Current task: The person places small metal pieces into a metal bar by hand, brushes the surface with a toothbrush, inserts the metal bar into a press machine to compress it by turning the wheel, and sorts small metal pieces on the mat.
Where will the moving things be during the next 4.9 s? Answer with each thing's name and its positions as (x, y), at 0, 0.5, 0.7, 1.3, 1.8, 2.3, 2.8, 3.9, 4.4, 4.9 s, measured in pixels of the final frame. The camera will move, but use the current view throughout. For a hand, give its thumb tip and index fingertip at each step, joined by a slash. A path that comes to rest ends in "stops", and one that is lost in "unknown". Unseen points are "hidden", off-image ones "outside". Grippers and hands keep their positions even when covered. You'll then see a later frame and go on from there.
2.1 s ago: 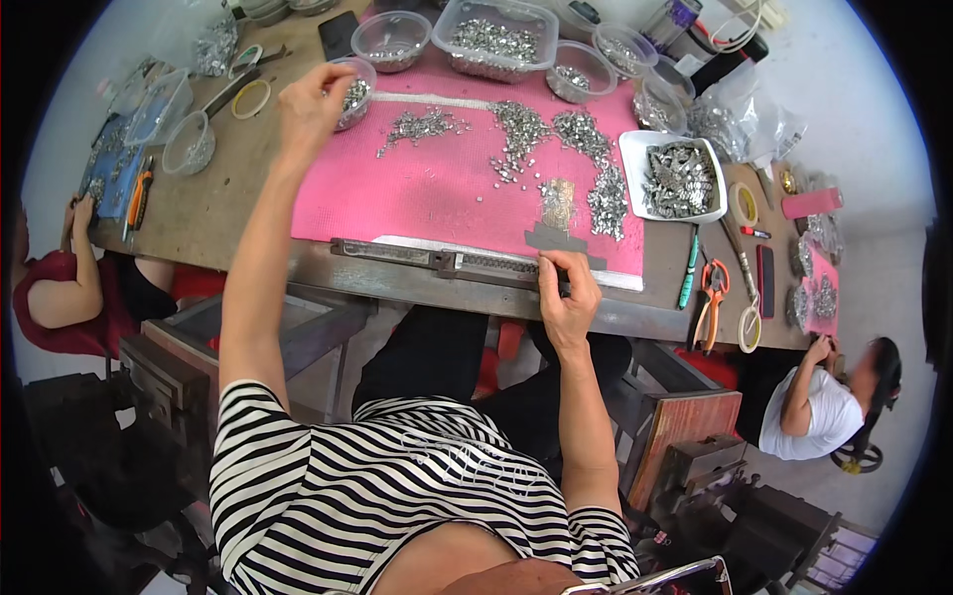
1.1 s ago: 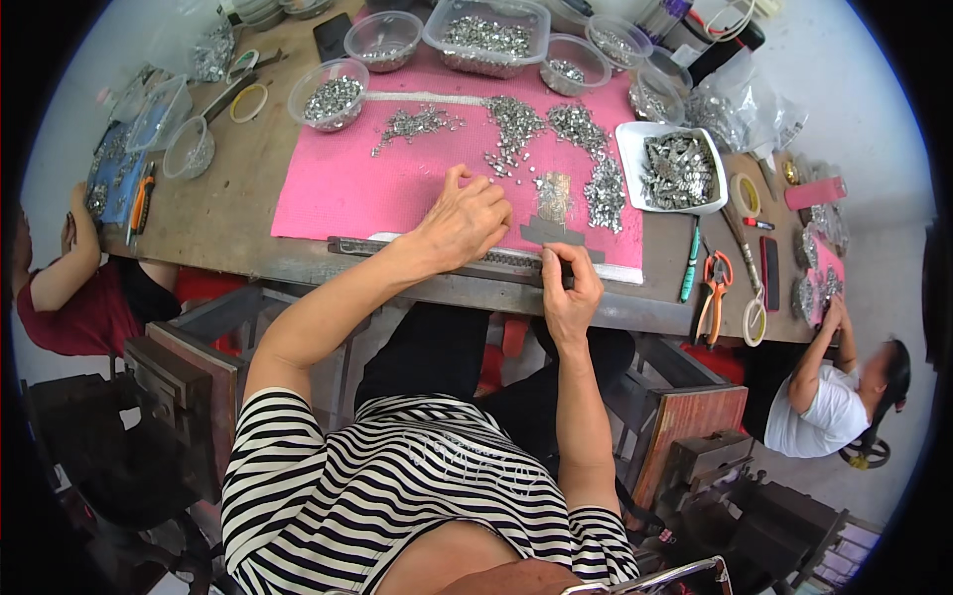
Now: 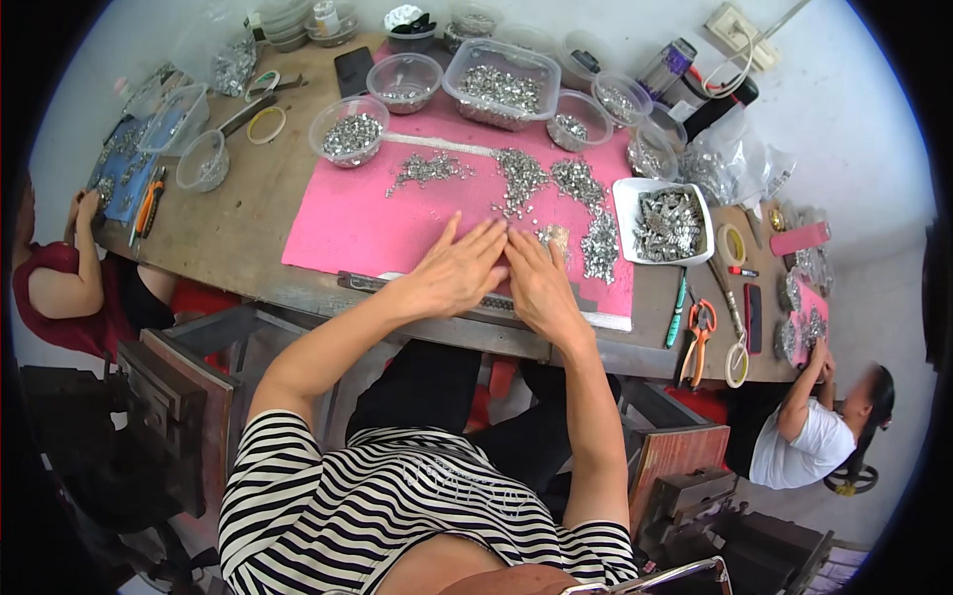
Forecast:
left hand: (500, 273)/(501, 232) (473, 258)/(470, 250) (478, 256)/(475, 248) (482, 243)/(478, 236) (484, 246)/(480, 241) (485, 251)/(481, 246) (488, 250)/(484, 242) (467, 301)/(467, 291) stops
right hand: (517, 273)/(508, 240) (522, 261)/(521, 252) (514, 256)/(518, 249) (507, 261)/(514, 256) (508, 259)/(514, 255) (509, 260)/(514, 257) (508, 259)/(515, 256) (491, 290)/(495, 284) (506, 246)/(512, 245) (489, 299)/(492, 295)

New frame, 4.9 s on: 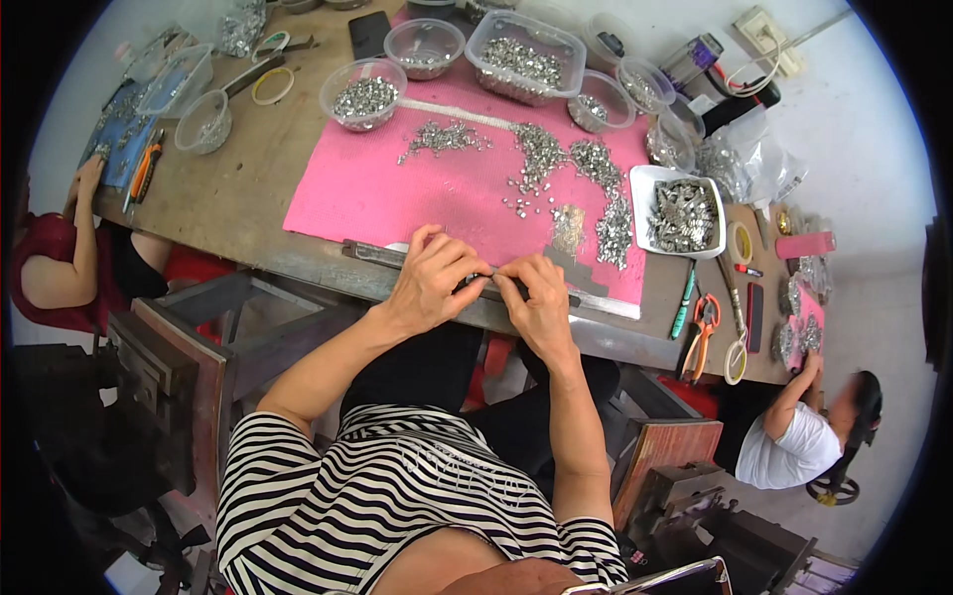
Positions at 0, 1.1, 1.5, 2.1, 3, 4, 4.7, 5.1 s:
left hand: (480, 281)/(481, 270) (472, 274)/(475, 266) (475, 273)/(479, 264) (478, 270)/(475, 263) (471, 271)/(473, 264) (498, 254)/(496, 249) (493, 246)/(495, 240) (498, 284)/(499, 274)
right hand: (500, 276)/(504, 272) (517, 262)/(522, 258) (507, 284)/(511, 276) (499, 274)/(502, 268) (529, 249)/(523, 223) (534, 249)/(538, 243) (516, 241)/(521, 237) (522, 284)/(528, 278)

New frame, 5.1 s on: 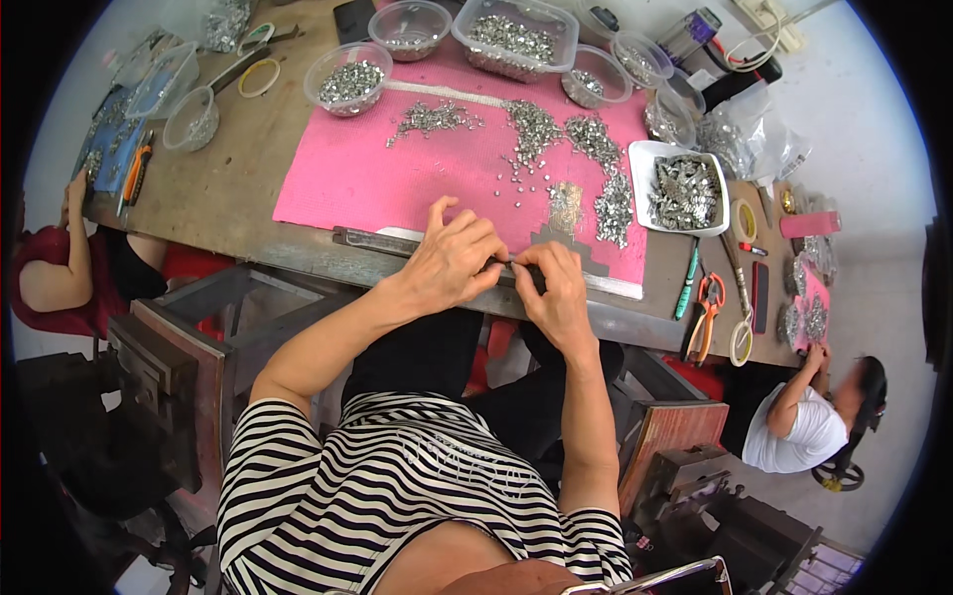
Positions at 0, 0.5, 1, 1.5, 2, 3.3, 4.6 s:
left hand: (494, 268)/(494, 257) (485, 213)/(487, 206) (490, 199)/(487, 192) (489, 202)/(486, 198) (516, 268)/(514, 260) (501, 263)/(497, 260) (502, 255)/(500, 247)
right hand: (519, 267)/(524, 261) (519, 254)/(521, 246) (530, 241)/(532, 236) (534, 242)/(533, 236) (542, 226)/(546, 225) (556, 218)/(559, 217) (553, 196)/(556, 195)

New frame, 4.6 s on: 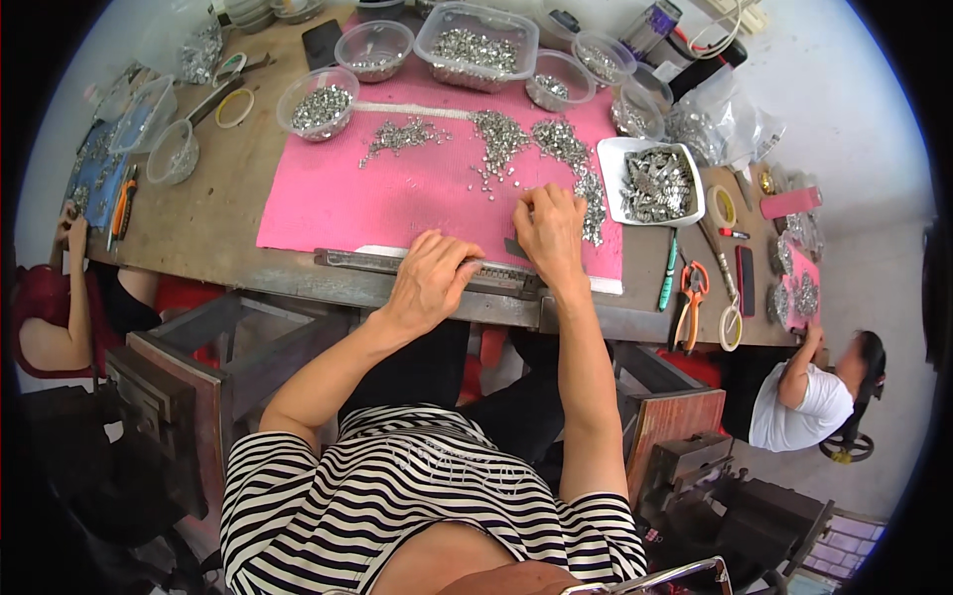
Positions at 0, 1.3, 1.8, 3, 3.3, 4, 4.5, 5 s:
long grey metal bar jig: (488, 277) (481, 277) (495, 287) (474, 286) (474, 286) (490, 290) (504, 298) (515, 294)
left hand: (476, 264)/(473, 256) (413, 319)/(419, 288) (479, 295)/(487, 270) (480, 153)/(474, 151) (489, 249)/(485, 241) (489, 264)/(492, 258) (494, 285)/(492, 280) (496, 285)/(496, 279)
right hand: (523, 201)/(526, 200) (543, 268)/(545, 261) (538, 301)/(537, 292) (543, 184)/(549, 186) (516, 292)/(524, 288) (528, 295)/(529, 283) (542, 287)/(537, 282) (540, 284)/(538, 280)

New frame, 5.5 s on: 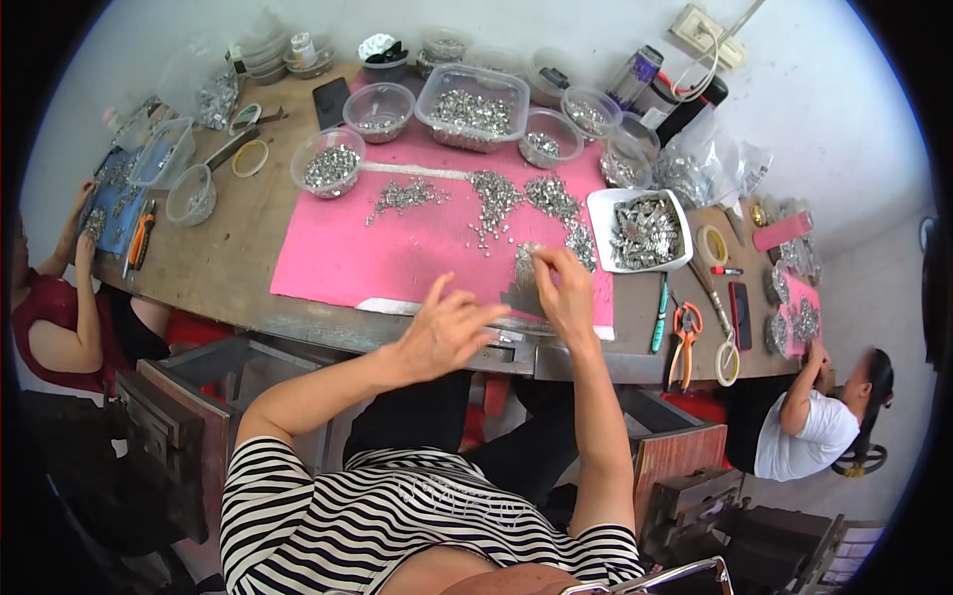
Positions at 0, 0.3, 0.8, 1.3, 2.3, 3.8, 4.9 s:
left hand: (489, 335)/(496, 316) (473, 197)/(471, 192) (475, 192)/(472, 186) (475, 192)/(471, 187) (483, 279)/(482, 275) (487, 343)/(488, 332) (493, 299)/(490, 295)
right hand: (539, 261)/(539, 258) (510, 211)/(513, 208) (521, 218)/(521, 217) (513, 214)/(515, 211) (501, 298)/(504, 291) (528, 288)/(527, 279) (522, 290)/(526, 288)

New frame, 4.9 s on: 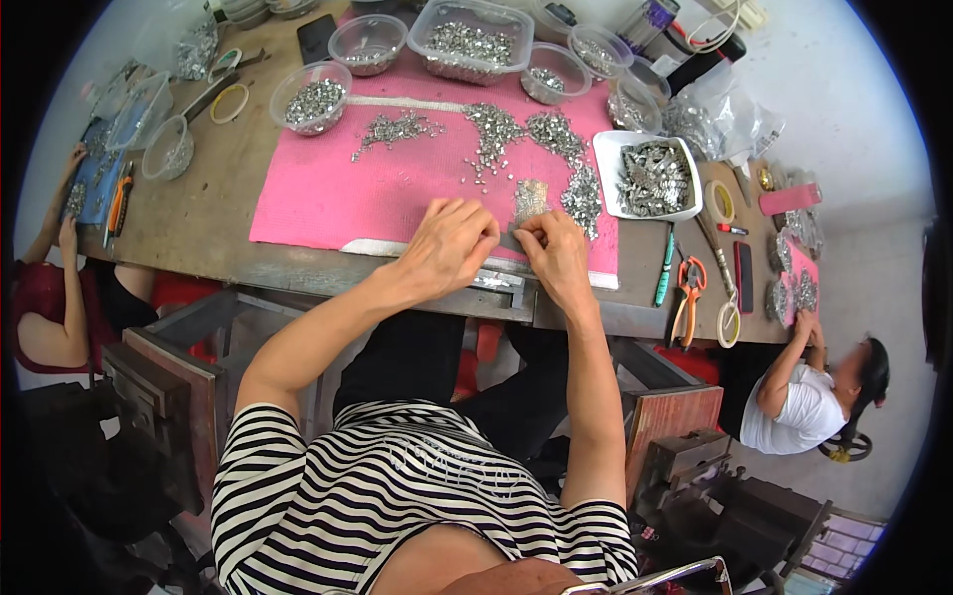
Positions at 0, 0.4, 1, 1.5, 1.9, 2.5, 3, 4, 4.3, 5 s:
long grey metal bar jig: (488, 283) (488, 283) (499, 281) (490, 282) (487, 283) (500, 283) (488, 280) (481, 278) (481, 279) (453, 271)
left hand: (490, 241)/(487, 237) (483, 275)/(481, 267) (484, 284)/(484, 278) (481, 275)/(480, 269) (479, 273)/(482, 267) (482, 280)/(485, 274) (476, 291)/(484, 267) (476, 287)/(486, 257) (479, 288)/(489, 260) (367, 161)/(362, 156)
right hand: (521, 233)/(526, 230) (525, 236)/(533, 232) (510, 278)/(512, 274) (504, 279)/(508, 275) (504, 282)/(505, 273) (526, 284)/(527, 273) (551, 235)/(549, 228) (506, 276)/(509, 273) (502, 284)/(502, 280) (506, 284)/(506, 276)

